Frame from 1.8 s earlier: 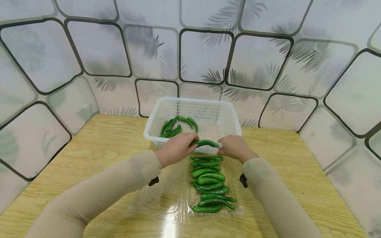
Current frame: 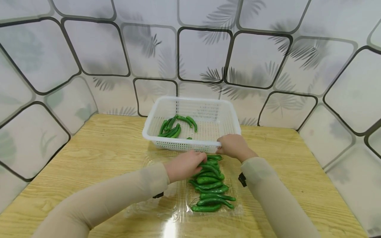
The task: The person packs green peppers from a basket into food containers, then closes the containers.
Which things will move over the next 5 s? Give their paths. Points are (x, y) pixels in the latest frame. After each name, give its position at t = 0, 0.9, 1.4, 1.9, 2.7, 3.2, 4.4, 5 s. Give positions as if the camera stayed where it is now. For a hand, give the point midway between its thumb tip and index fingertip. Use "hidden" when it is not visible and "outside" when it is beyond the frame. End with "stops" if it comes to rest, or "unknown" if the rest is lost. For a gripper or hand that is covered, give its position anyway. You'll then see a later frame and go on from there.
left hand: (204, 167) (205, 166) (206, 167) (205, 168) (203, 167) (203, 168) (200, 144) (204, 140)

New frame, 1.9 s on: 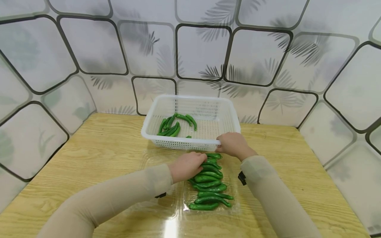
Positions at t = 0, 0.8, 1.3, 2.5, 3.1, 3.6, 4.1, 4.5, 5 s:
left hand: (204, 167) (203, 166) (202, 167) (200, 143) (203, 139) (202, 138) (192, 140) (185, 141) (184, 137)

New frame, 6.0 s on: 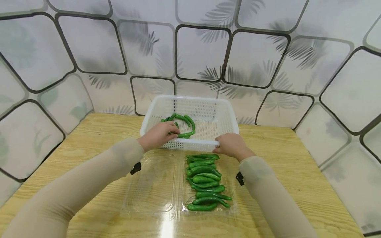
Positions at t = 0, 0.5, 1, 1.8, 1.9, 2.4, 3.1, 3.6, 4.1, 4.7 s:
small light green pepper: (186, 134) (188, 134) (190, 137) (197, 149) (197, 150) (204, 161) (210, 173) (211, 172) (209, 172) (207, 172)
left hand: (179, 136) (180, 137) (182, 140) (189, 151) (189, 152) (195, 163) (202, 175) (202, 176) (202, 176) (195, 138)

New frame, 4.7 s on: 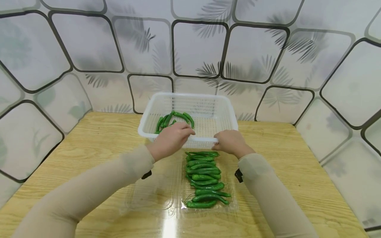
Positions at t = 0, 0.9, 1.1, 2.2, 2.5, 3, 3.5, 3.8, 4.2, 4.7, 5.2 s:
dark green pepper with stem: (169, 128) (169, 128) (169, 128) (172, 130) (171, 127) (169, 120) (168, 112) (173, 114) (181, 119) (187, 128) (196, 146)
left hand: (193, 136) (172, 131) (172, 133) (166, 133) (166, 131) (165, 127) (167, 121) (171, 122) (177, 125) (184, 133) (191, 149)

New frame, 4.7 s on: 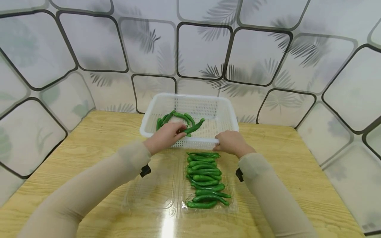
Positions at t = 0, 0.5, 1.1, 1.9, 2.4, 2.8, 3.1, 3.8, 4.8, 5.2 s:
dark green pepper with stem: (194, 128) (202, 145) (210, 164) (211, 172) (210, 175) (208, 177) (208, 178) (208, 179) (204, 180) (204, 180)
left hand: (188, 134) (194, 149) (198, 167) (200, 175) (199, 177) (198, 179) (197, 180) (202, 178) (183, 140) (172, 135)

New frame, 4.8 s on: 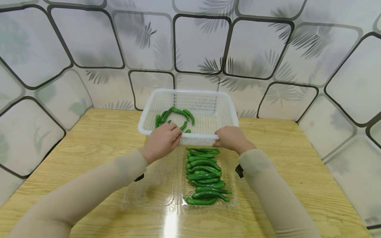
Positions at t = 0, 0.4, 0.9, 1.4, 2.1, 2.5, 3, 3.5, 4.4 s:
long curved green pepper: (188, 132) (188, 132) (188, 132) (184, 131) (187, 127) (185, 126) (187, 124) (191, 125) (198, 142)
left hand: (182, 137) (171, 132) (184, 130) (181, 133) (178, 131) (178, 129) (178, 128) (181, 130) (187, 146)

